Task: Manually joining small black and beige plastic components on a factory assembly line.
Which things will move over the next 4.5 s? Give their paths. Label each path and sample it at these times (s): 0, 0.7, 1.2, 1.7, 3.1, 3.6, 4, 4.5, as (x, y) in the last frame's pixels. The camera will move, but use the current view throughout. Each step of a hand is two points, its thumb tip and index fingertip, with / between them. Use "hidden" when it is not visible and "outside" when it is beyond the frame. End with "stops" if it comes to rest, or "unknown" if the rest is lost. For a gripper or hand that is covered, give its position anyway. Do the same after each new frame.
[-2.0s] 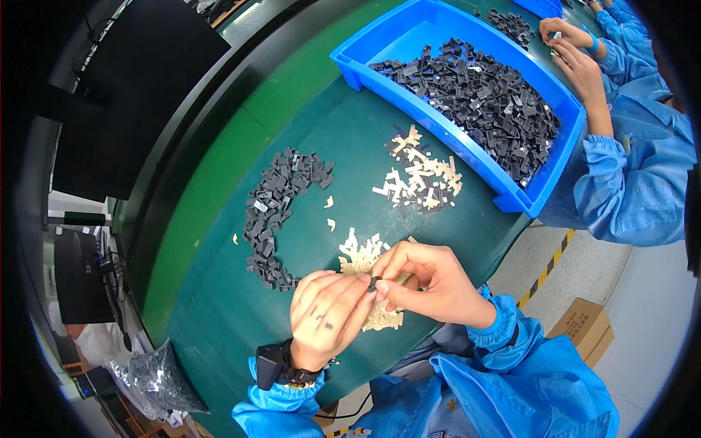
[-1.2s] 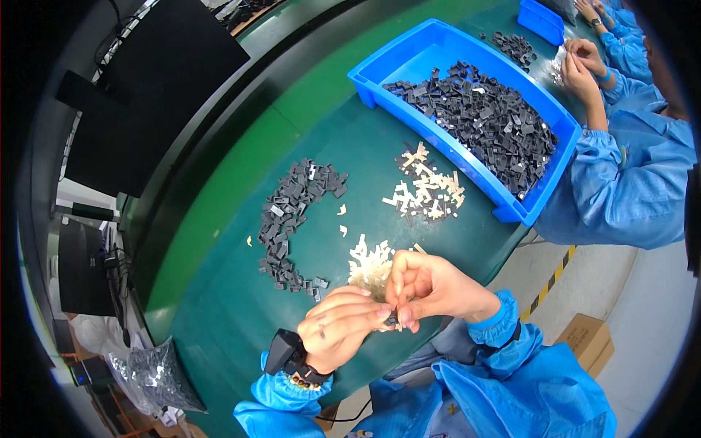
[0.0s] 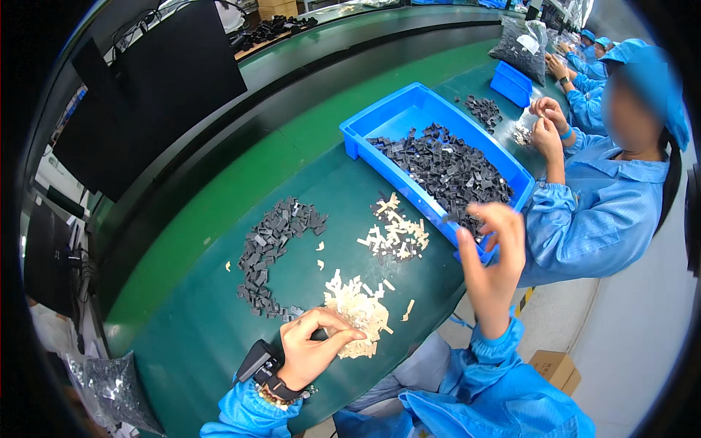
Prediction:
thin black adhesive strip: hidden (408, 251) (408, 251) (406, 253) (355, 317) (351, 318) (341, 312) (343, 307)
right hand: (462, 236)/(471, 217) (409, 257)/(411, 246) (410, 257)/(411, 246) (409, 258)/(412, 249) (363, 316)/(365, 312) (362, 324)/(359, 314) (403, 281)/(389, 261) (413, 254)/(403, 251)

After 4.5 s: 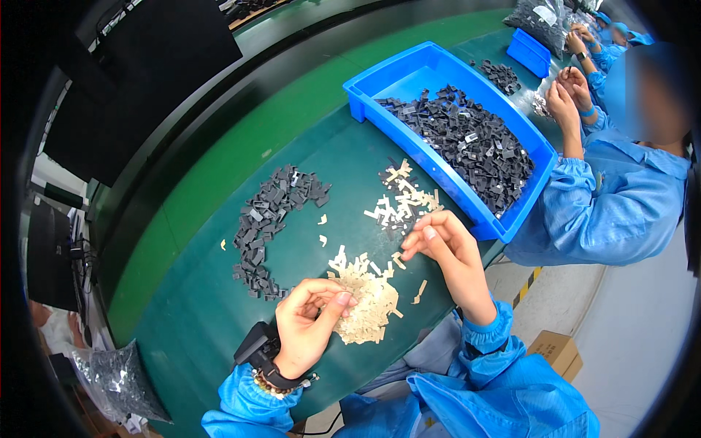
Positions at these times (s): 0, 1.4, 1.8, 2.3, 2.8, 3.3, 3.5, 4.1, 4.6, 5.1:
thin black adhesive strip: (348, 289) (308, 282) (304, 273) (331, 280) (352, 293) (348, 293) (350, 294) (351, 291) (354, 304) (353, 308)
pile of beige paper scraps: (366, 301) (345, 316) (348, 316) (355, 321) stops
left hand: (342, 294)/(341, 289) (298, 289)/(295, 281) (295, 280)/(293, 272) (320, 286)/(319, 277) (344, 297)/(343, 290) (345, 303)/(342, 299) (346, 302)/(344, 297) (332, 295)/(339, 295) (352, 309)/(345, 301) (348, 312)/(342, 310)
right hand: (426, 230)/(415, 226) (352, 286)/(337, 248) (327, 265)/(321, 226) (379, 278)/(359, 261) (363, 298)/(362, 291) (358, 301)/(354, 292) (358, 299)/(358, 289) (363, 297)/(360, 290) (363, 308)/(356, 299) (364, 311)/(359, 301)

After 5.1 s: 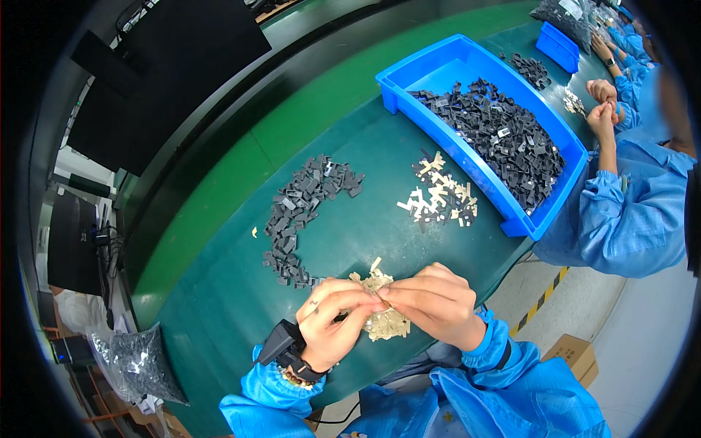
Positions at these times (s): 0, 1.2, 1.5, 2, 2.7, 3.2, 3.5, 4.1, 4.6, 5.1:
small black plastic piece: hidden hidden hidden (364, 284) (377, 288) (377, 287) (379, 287) (379, 288) (385, 322) (379, 303)
thin black adhesive strip: (381, 298) (401, 266) (401, 265) (397, 268) (388, 281) (386, 283) (386, 283) hidden hidden (384, 294)
left hand: (376, 302)/(371, 299) (292, 255)/(284, 245) (284, 247)/(281, 239) (354, 280)/(357, 275) (358, 286)/(365, 282) (355, 287)/(366, 283) (355, 295)/(368, 283) (355, 295)/(368, 282) (360, 317)/(377, 313) (365, 300)/(365, 298)
right hand: (392, 301)/(388, 291) (403, 272)/(405, 270) (402, 271)/(404, 270) (394, 288)/(390, 272) (392, 284)/(389, 281) (390, 289)/(393, 288) (389, 288)/(394, 288) (388, 289)/(393, 287) (391, 321)/(397, 317) (397, 303)/(396, 293)

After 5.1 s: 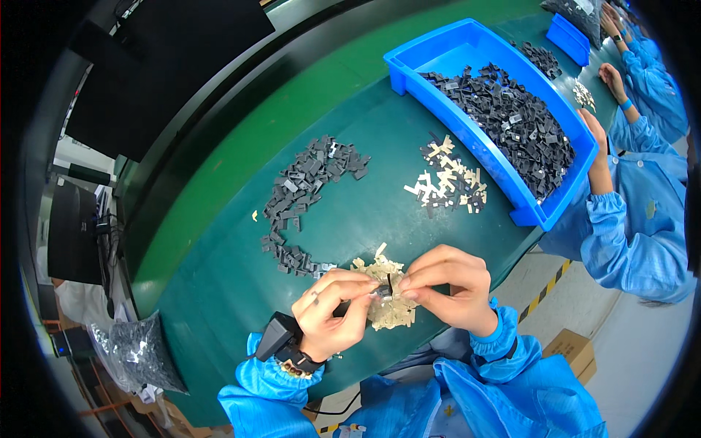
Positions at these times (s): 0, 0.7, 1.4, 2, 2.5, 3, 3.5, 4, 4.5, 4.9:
small black plastic piece: (383, 291) (388, 311) (392, 318) (388, 319) (388, 301) (390, 304) hidden hidden hidden hidden
thin black adhesive strip: (389, 283) (399, 299) hidden hidden (393, 293) (390, 297) hidden hidden hidden hidden
left hand: (369, 288)/(370, 287) (378, 305)/(378, 299) (386, 316)/(386, 309) (385, 315)/(385, 312) (371, 297)/(375, 294) (374, 300)/(378, 297) (377, 293)/(377, 291) (393, 290)/(397, 282) stops
right hand: (403, 292)/(402, 282) (406, 307)/(399, 307) (410, 314)/(401, 312) (402, 319)/(397, 316) (415, 289)/(412, 274) (400, 305)/(396, 294) (392, 298)/(390, 280) (508, 184)/(511, 170) (445, 196)/(447, 186) (453, 196)/(455, 187)

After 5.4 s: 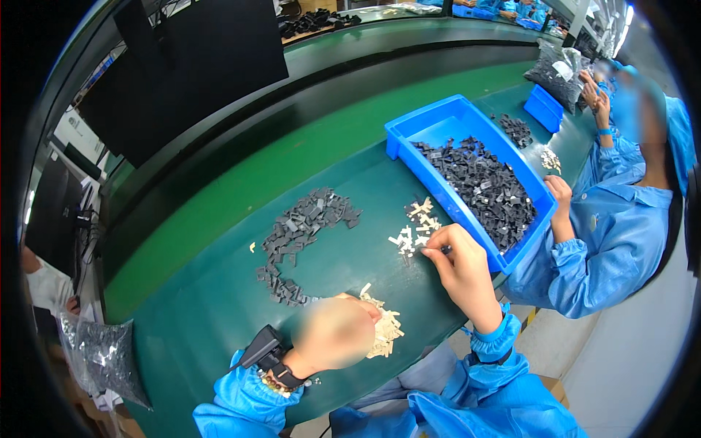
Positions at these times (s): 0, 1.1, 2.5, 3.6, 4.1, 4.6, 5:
thin black adhesive strip: (422, 250) (413, 266) (363, 302) (372, 308) (372, 315) (372, 321) (374, 324)
beige backing strip: hidden (413, 266) hidden hidden hidden (372, 322) (374, 326)
left hand: (372, 320)/(375, 315) (368, 320)/(367, 307) (358, 320)/(358, 306) (351, 322)/(363, 308) (367, 322)/(364, 313) (366, 326)/(362, 320) (369, 328)/(362, 322)
right hand: (428, 252)/(437, 246) (419, 268)/(421, 264) (375, 312)/(374, 300) (378, 314)/(378, 311) (375, 318)/(376, 310) (376, 322)/(377, 315) (377, 326)/(379, 319)

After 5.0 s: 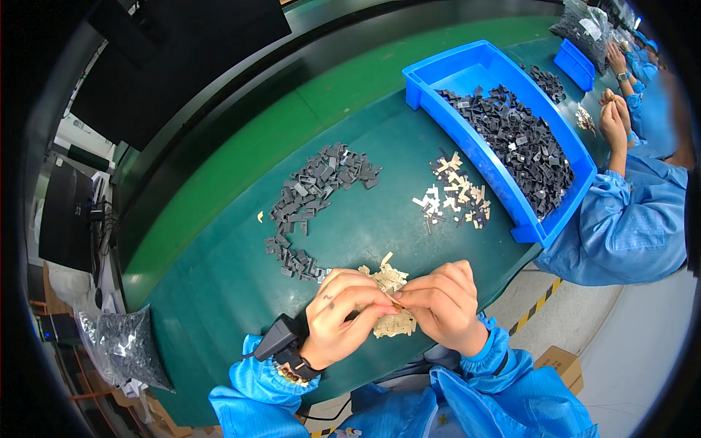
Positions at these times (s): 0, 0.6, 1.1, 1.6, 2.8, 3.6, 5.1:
small black plastic piece: hidden hidden hidden hidden (369, 275) (380, 288) (389, 286)
thin black adhesive strip: (395, 300) (409, 285) (400, 293) (434, 270) (412, 273) (391, 285) (407, 265)
beige backing strip: (395, 302) (390, 306) (392, 290) hidden (320, 223) stops
left hand: (391, 304)/(382, 299) (388, 303)/(381, 302) (380, 292)/(381, 286) (371, 282)/(379, 273) (359, 277)/(353, 275) (367, 288)/(372, 283) (376, 288)/(381, 277)
right hand: (399, 301)/(401, 295) (412, 292)/(413, 287) (403, 295)/(405, 291) (422, 280)/(425, 276) (411, 280)/(413, 275) (395, 292)/(397, 289) (395, 293)/(405, 260)

